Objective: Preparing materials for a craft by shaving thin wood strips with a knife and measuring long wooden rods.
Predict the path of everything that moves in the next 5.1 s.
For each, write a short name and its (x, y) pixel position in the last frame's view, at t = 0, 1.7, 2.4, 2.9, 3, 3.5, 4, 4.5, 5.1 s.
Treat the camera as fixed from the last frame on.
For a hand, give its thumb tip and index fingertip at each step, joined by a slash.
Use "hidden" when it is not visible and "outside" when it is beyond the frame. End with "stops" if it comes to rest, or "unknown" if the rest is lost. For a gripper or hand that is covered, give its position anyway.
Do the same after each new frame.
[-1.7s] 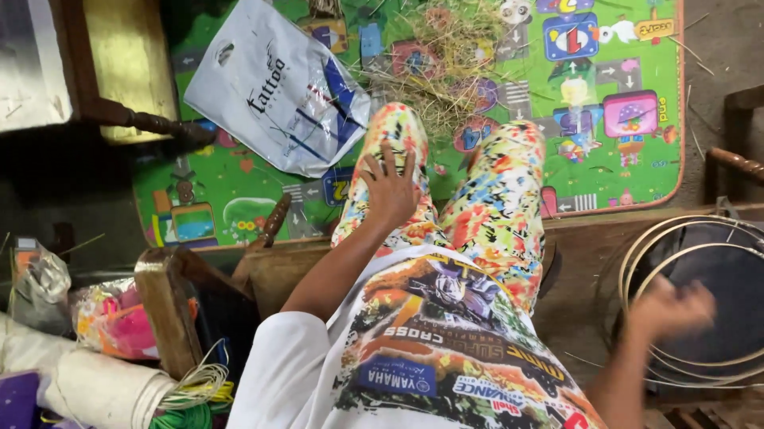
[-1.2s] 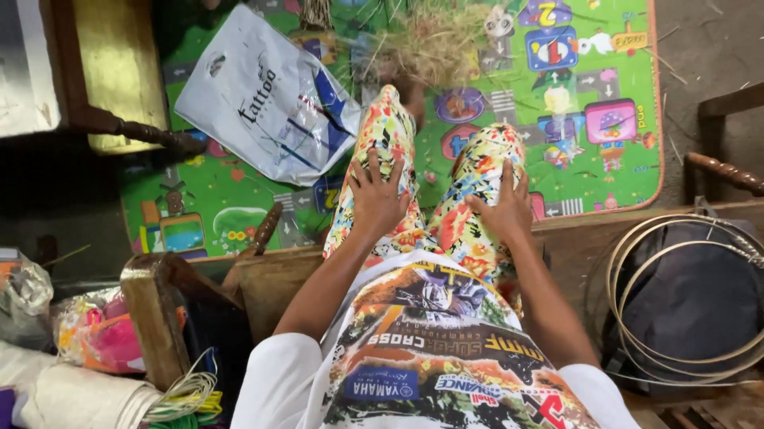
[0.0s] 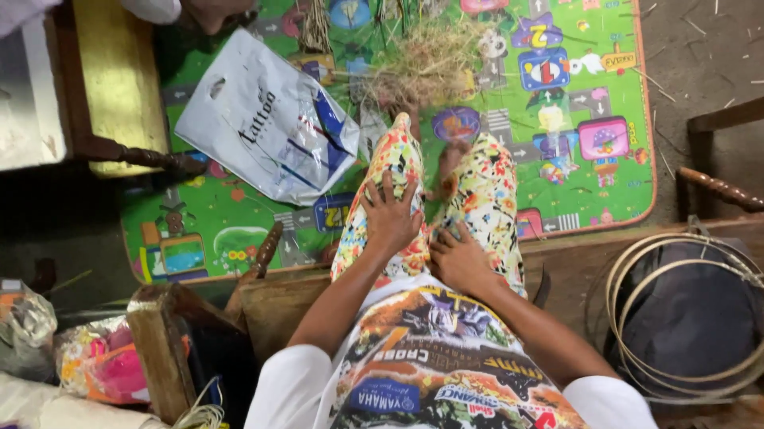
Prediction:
long thin wooden strip: hidden outside (615, 206) (418, 221) (410, 221) (419, 211) (302, 181) (396, 103) (406, 107)
long thin wooden strip: hidden hidden hidden hidden hidden hidden outside outside (648, 201)
left hand: (420, 215)/(413, 184) (416, 190)/(390, 147) (375, 164)/(378, 169) (87, 252)/(92, 241) (83, 260)/(80, 251) (99, 212)/(106, 222) (123, 213)/(126, 224) (258, 200)/(256, 198) (284, 210)/(290, 204)
right hand: (436, 261)/(437, 244) outside (453, 185)/(458, 163) (662, 196)/(667, 191) (674, 190)/(679, 186) (678, 180)/(690, 191) outside (743, 337)/(745, 337) (406, 219)/(411, 219)

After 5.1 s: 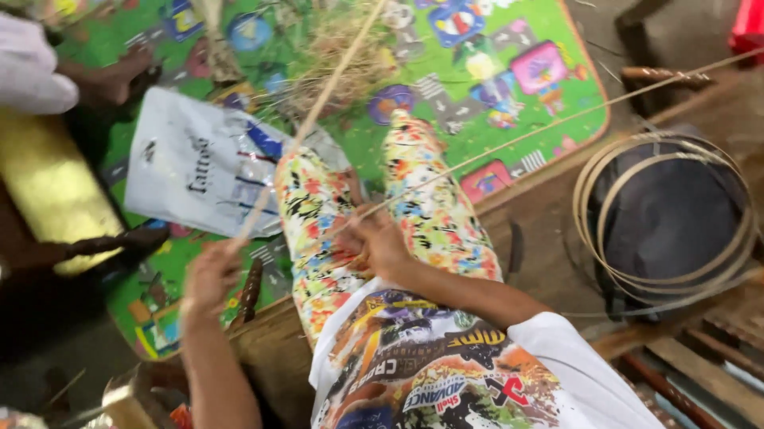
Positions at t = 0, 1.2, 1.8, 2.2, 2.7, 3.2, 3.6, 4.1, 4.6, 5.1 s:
long thin wooden strip: (320, 105) (332, 118) (335, 135) (339, 121) (351, 99) (347, 115) (352, 114) (346, 114) (343, 125) (340, 129)
long thin wooden strip: (573, 116) (382, 89) (360, 113) (370, 101) (375, 94) (352, 115) (356, 113) (350, 114) (346, 124) (344, 128)
left hand: (236, 247)/(241, 239) (304, 235)/(320, 230) (320, 236)/(325, 225) (329, 238)/(327, 232) (330, 244)/(329, 239) (328, 251)/(336, 245) (327, 253)/(335, 246) (328, 252)/(334, 244) stops
right hand: (353, 214)/(358, 212) (361, 181)/(359, 174) (348, 184)/(345, 178) (355, 185)/(353, 179) (351, 206)/(351, 196) (342, 213)/(345, 204) (341, 212)/(348, 203) (339, 210)/(347, 204) (342, 202)/(349, 201) (341, 202)/(348, 201)

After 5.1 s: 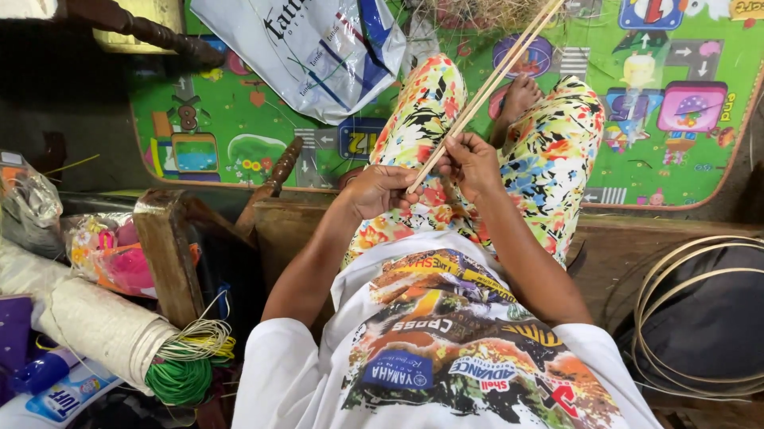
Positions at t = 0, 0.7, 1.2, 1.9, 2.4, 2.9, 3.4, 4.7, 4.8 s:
long thin wooden strip: (504, 62) (510, 62) (525, 59) (533, 54) (554, 45) (609, 34) (600, 57) (624, 113) (615, 116)
long thin wooden strip: (510, 63) (514, 63) (526, 60) (534, 56) (555, 47) (611, 36) (602, 60) (621, 118) (613, 120)
left hand: (414, 180)/(421, 176) (417, 180)/(421, 179) (418, 186)/(419, 182) (420, 189)/(430, 191) (427, 193)/(439, 196) (434, 189)/(449, 194) (537, 59)/(531, 78) (377, 138)/(386, 125) (361, 138)/(373, 126)
right hand: (448, 140)/(454, 143) (444, 143)/(451, 145) (443, 147)/(448, 147) (455, 145)/(456, 142) (467, 145)/(466, 138) (484, 142)/(485, 133) (451, 161)/(454, 152) outside outside

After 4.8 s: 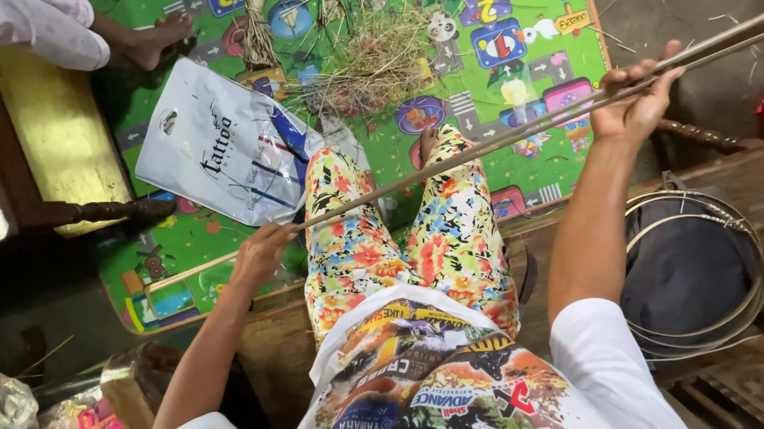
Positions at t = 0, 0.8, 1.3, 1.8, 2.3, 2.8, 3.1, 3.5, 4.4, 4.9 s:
long thin wooden strip: (472, 151) (444, 160) (424, 161) (416, 160) (412, 170) (402, 177) (412, 180) (409, 180) (399, 175) (401, 171)
long thin wooden strip: (472, 155) (444, 162) (424, 162) (416, 161) (413, 171) (403, 178) (412, 181) (409, 181) (400, 178) (402, 172)
left hand: (289, 238)/(295, 225) (258, 248)/(263, 235) (245, 246)/(250, 238) (236, 238)/(241, 232) (248, 227)/(252, 220) (252, 219)/(251, 215) (257, 220)/(255, 215) (341, 194)/(341, 190) (359, 188)/(356, 172) (374, 183)/(368, 164)
right hand: (683, 66)/(674, 41) (627, 79)/(617, 65) (609, 79)/(600, 63) (609, 72)/(622, 65) (620, 104)/(620, 97) (616, 115)/(623, 112) (611, 123)/(616, 122) (613, 131)/(617, 127) (492, 213)/(491, 209) (488, 209)/(490, 201)

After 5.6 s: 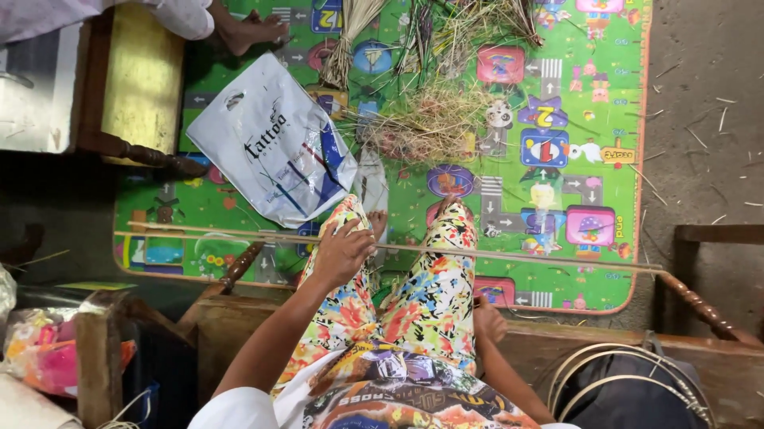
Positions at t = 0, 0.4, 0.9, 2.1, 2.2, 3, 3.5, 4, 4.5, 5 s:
long thin wooden strip: (400, 247) (401, 244) (390, 242) (379, 247) stops
long thin wooden strip: (400, 248) (401, 246) (390, 243) (379, 249) stops
left hand: (376, 249)/(373, 243) (370, 246)/(368, 240) (363, 244)/(364, 234) (367, 250)/(360, 245) (367, 250)/(360, 245) (366, 249)/(360, 244) (367, 249)/(360, 244) (367, 248)/(359, 240) stops

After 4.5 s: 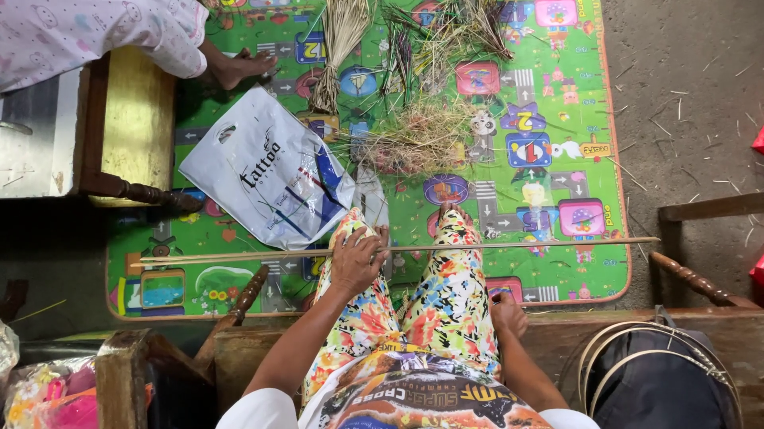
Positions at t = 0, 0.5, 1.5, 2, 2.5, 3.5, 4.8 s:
long thin wooden strip: (400, 248) (399, 248) (398, 248) (396, 249) (346, 259) (302, 197) (231, 274)
long thin wooden strip: (400, 249) (399, 249) (398, 249) (397, 250) (350, 258) (461, 257) (444, 250)
left hand: (389, 252)/(380, 247) (383, 255)/(380, 246) (382, 252)/(383, 242) (384, 253)/(379, 243) (392, 250)/(391, 247) (297, 239)/(301, 234) (235, 309)/(233, 304)
right hand: (493, 299)/(490, 300) (495, 300)/(489, 300) (492, 299)/(491, 300) (489, 298)/(490, 299) (484, 269)/(484, 271) (441, 270)/(443, 265) (438, 256)/(441, 246)

